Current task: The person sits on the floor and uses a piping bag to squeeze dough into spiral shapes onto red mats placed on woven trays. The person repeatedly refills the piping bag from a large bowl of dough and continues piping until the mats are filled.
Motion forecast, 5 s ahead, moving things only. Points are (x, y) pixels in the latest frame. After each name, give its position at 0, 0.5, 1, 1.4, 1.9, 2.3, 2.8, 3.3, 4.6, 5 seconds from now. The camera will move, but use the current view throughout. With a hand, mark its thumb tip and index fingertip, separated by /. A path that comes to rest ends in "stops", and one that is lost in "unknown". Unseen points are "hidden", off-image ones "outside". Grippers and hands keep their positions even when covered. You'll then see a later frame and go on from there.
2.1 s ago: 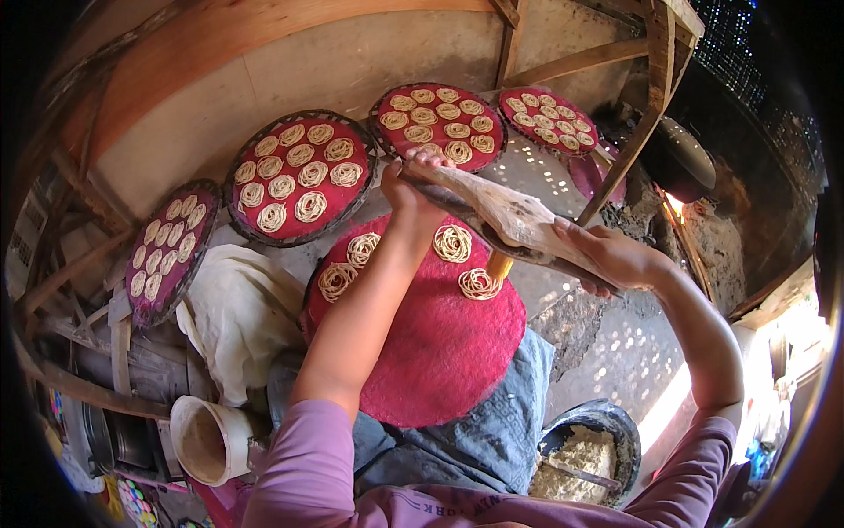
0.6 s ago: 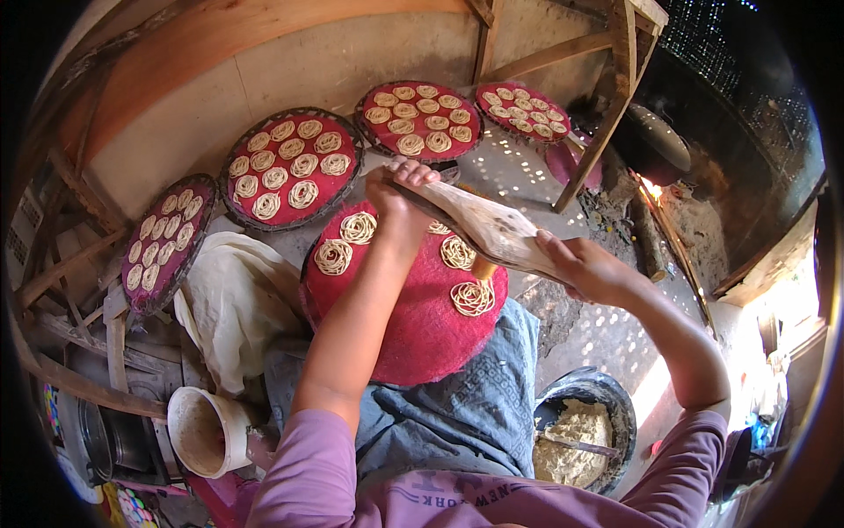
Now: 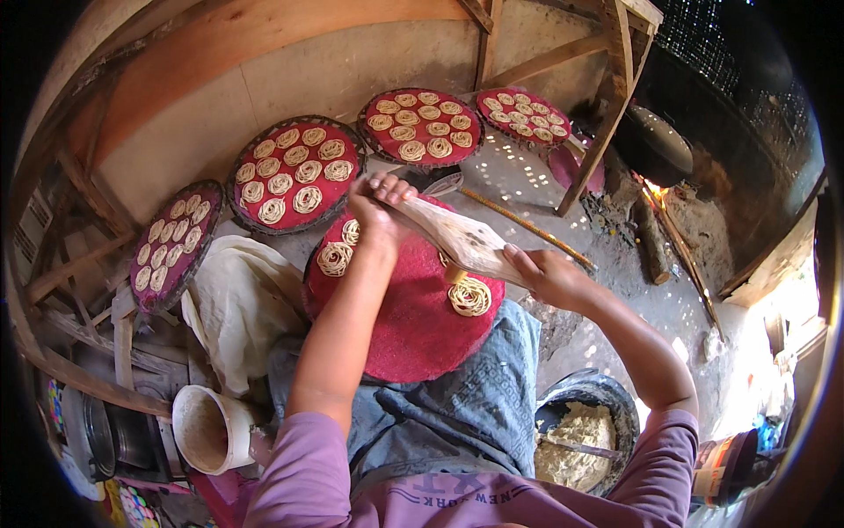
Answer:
pale wooden press plunger with handles: (464, 242) (382, 421) (403, 443) (533, 421) (558, 377) (582, 401) (578, 367) (588, 381) (603, 305) (601, 315)
wooden press base with brass cylinder: (458, 268) (367, 447) (354, 405) (310, 441) (522, 366) (610, 310) (603, 271) (612, 295) (606, 385) (619, 383)
narrow dough spatula: (580, 447) (580, 447) (580, 447) (580, 447) (580, 447) (566, 446) (616, 432) (618, 438) (522, 462) (604, 467)
left hand: (368, 172)/(370, 186) (429, 435)/(430, 391) (411, 441)/(415, 417) (345, 453)/(335, 423) (517, 398)/(522, 370) (626, 329)/(622, 319) (619, 283)/(608, 270) (626, 307)/(618, 304) (614, 369)/(623, 364) (621, 383)/(629, 369)
right hand: (509, 249)/(513, 263) (450, 436)/(471, 400) outside/(299, 524) (586, 314)/(586, 285) (595, 386)/(576, 375) (564, 459)/(567, 459) (586, 477)/(604, 461) (590, 485)/(610, 472) (520, 473)/(519, 466) (611, 510)/(611, 488)

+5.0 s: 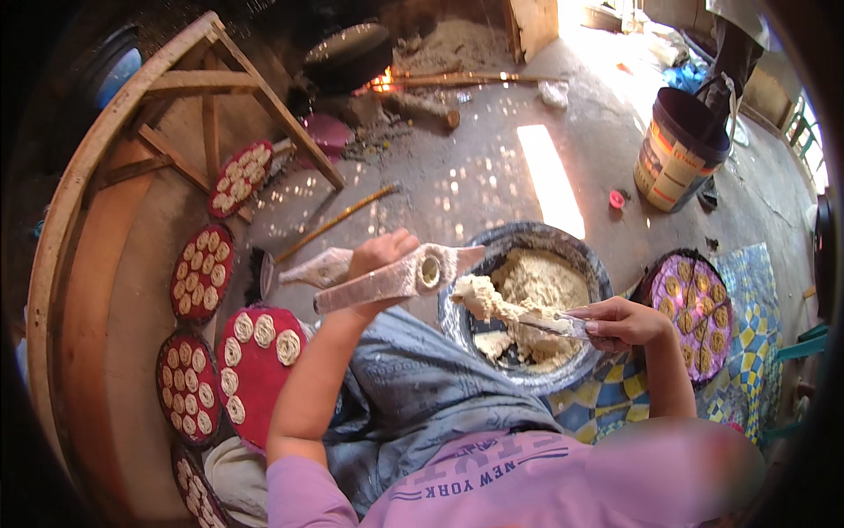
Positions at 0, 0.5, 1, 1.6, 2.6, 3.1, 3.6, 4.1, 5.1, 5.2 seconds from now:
pale wooden press plunger with handles: (330, 268) (308, 262) (271, 280) (265, 280) (352, 380) (230, 442) (230, 404) (207, 399) (208, 390) (210, 388)
wooden press base with brass cylinder: (422, 271) (412, 248) (374, 240) (352, 215) (203, 373) (282, 455) (245, 466) (229, 414) (225, 404) (227, 402)
narrow dough spatula: (525, 317) (502, 257) (480, 224) (462, 219) hidden hidden hidden hidden hidden hidden
left hand: (425, 268)/(413, 255) (417, 238)/(407, 225) (377, 235)/(364, 228) (367, 211)/(342, 209) (209, 368)/(202, 358) (306, 438)/(275, 419) (201, 498)/(181, 442) (183, 454)/(181, 438) (173, 438)/(174, 413) (172, 431)/(175, 402)
right hand: (588, 331)/(563, 317) (564, 274)/(539, 259) (578, 260)/(540, 231) (536, 268)/(516, 237) (349, 329)/(331, 399) (265, 452)/(211, 404) (231, 395)/(298, 417) (195, 395)/(222, 393) (209, 377)/(239, 379) (210, 375)/(239, 380)

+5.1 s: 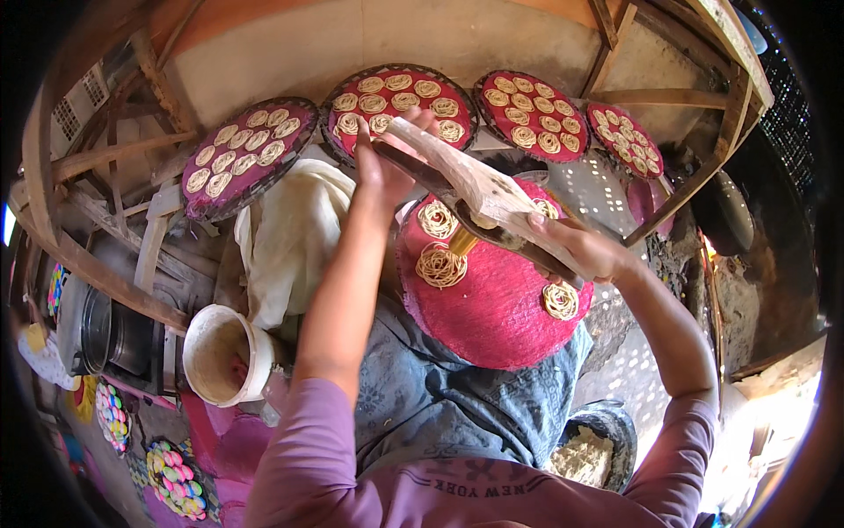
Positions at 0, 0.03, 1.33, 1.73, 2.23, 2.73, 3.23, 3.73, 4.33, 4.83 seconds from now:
pale wooden press plunger with handles: (488, 194) (489, 194) (449, 222) (313, 344) (337, 350) (334, 348) (333, 348) (331, 347) (323, 345) (521, 160)
wooden press base with brass cylinder: (475, 223) (476, 222) (403, 236) (169, 323) (251, 334) (247, 331) (245, 331) (241, 326) (204, 312) (494, 191)
left hand: (361, 119)/(406, 120) (371, 116)/(418, 118) (231, 153)/(321, 105) (100, 336)/(178, 207) (191, 346)/(272, 244) (192, 343)/(274, 250) (188, 345)/(277, 261) (186, 338)/(274, 262) (143, 310)/(234, 238) (354, 55)/(424, 52)
right hand: (535, 214)/(515, 241) (538, 215)/(515, 242) (528, 270)/(493, 256) (472, 243)/(461, 232) (457, 245)/(454, 240) (477, 244)/(469, 236) (482, 250)/(461, 243) (481, 256)/(462, 247) (481, 256)/(466, 248) (566, 175)/(531, 217)

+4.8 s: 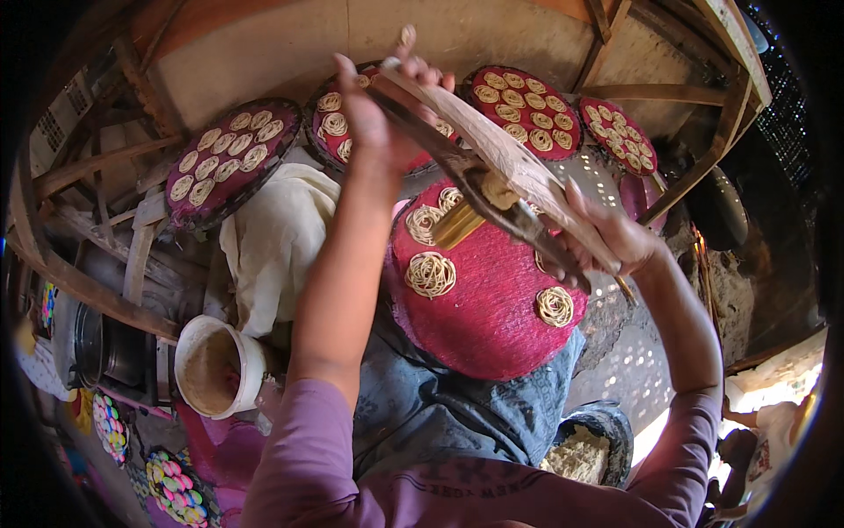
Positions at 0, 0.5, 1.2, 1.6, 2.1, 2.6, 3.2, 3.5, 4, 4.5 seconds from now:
pale wooden press plunger with handles: (514, 165) (492, 184) (493, 193) (529, 189) (532, 179) (551, 194) (570, 200) (579, 195) (649, 250) (375, 394)
wooden press base with brass cylinder: (485, 198) (483, 216) (485, 219) (522, 217) (522, 208) (538, 221) (547, 217) (556, 211) (619, 262) (358, 422)
left hand: (335, 55)/(410, 50) (363, 111)/(404, 102) (381, 124)/(420, 109) (410, 126)/(447, 111) (407, 113)/(450, 107) (440, 115)/(492, 115) (520, 196)/(509, 214) (512, 230)/(502, 213) (294, 274)/(281, 271) (407, 417)/(409, 373)
right hand: (562, 181)/(524, 222) (536, 189)/(529, 243) (533, 205)/(532, 237) (564, 190)/(562, 231) (571, 186)/(575, 226) (590, 210)/(582, 240) (602, 219)/(588, 240) (611, 221)/(591, 233) (669, 298)/(641, 307) (480, 368)/(458, 344)

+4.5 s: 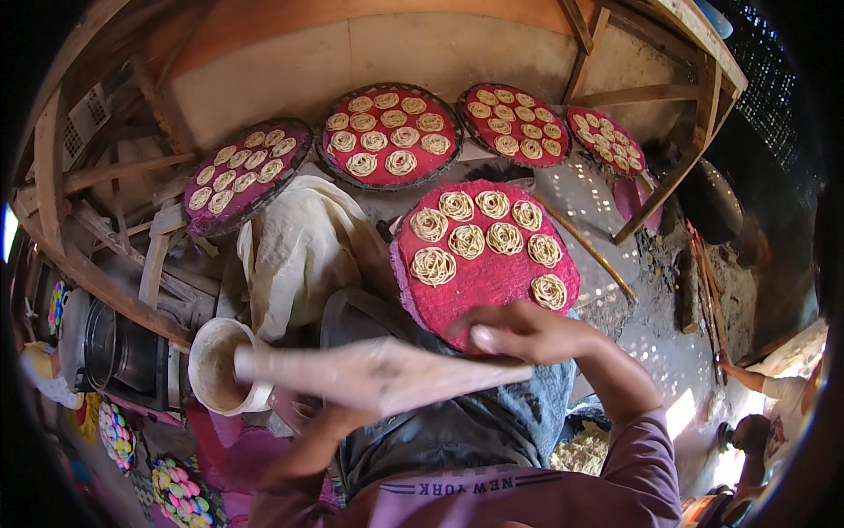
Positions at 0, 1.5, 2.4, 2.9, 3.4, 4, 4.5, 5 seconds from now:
pale wooden press plunger with handles: (385, 374) (387, 411) (378, 406) (524, 389) (681, 458) (640, 453) (636, 382) (647, 383)
wooden press base with brass cylinder: (369, 407) (420, 385) (421, 427) (457, 330) (592, 435) (582, 376) (662, 298) (694, 300)
narrow dough spatula: hidden hidden hidden hidden hidden (622, 487) (570, 483) (601, 470)
left hand: (416, 401)/(417, 359) (388, 420)/(383, 394) (441, 418)/(440, 383) (566, 444)/(564, 408) (595, 466)/(602, 446) (591, 401)/(606, 380) (663, 327)/(658, 325) (702, 310)/(689, 313)
right hand: (479, 334)/(460, 322) (458, 269)/(440, 264) (410, 386)/(391, 348) (504, 414)/(499, 361) (705, 397)/(715, 378) (692, 460)/(696, 457) (564, 494)/(571, 491) (583, 496)/(592, 488)

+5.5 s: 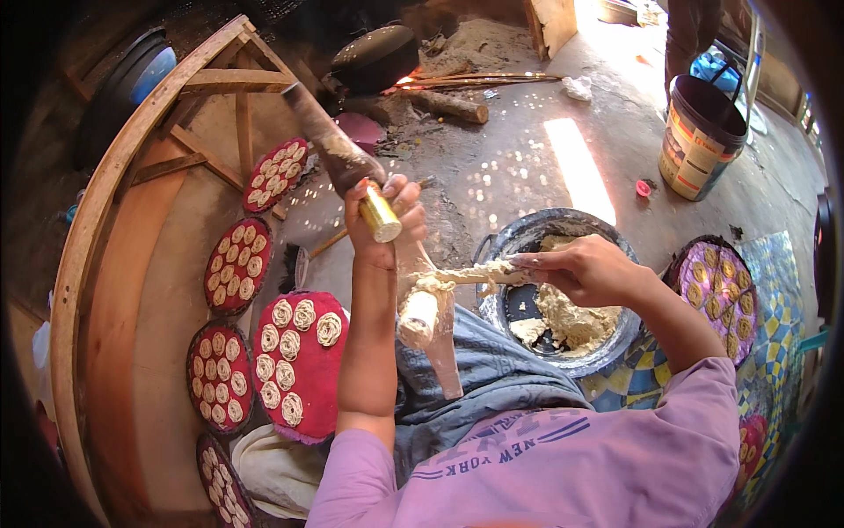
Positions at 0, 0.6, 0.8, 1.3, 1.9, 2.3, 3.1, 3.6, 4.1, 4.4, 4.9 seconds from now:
pale wooden press plunger with handles: (426, 304) (411, 220) (422, 222) (394, 240) (371, 255) (376, 247) (372, 243) (361, 240) (378, 230) (346, 249) (290, 275)
wooden press base with brass cylinder: (363, 182) (321, 245) (349, 246) (376, 199) (463, 257) (478, 248) (475, 208) (471, 212) (463, 187) (431, 180) (208, 239)
narrow dough spatula: (481, 273) (477, 258) (478, 265) (566, 336) (549, 320) (548, 228) (536, 200) (548, 192) (483, 150) (490, 176) (581, 297)
left hand: (359, 180)/(383, 197) (318, 227)/(328, 226) (361, 221)/(353, 221) (408, 207)/(383, 185) (461, 256)/(452, 239) (478, 242)/(465, 231) (504, 217)/(476, 198) (481, 217)/(460, 198) (461, 185)/(449, 181) (427, 180)/(419, 171) (252, 222)/(246, 226)
right hand: (549, 279)/(518, 261) (527, 290)/(511, 272) (522, 293)/(505, 276) (582, 335)/(581, 333) (579, 332)/(571, 321) (592, 233)/(584, 227) (580, 226)/(558, 203) (593, 214)/(565, 192) (544, 218)/(527, 181) (546, 240)/(530, 202) (575, 281)/(586, 278)

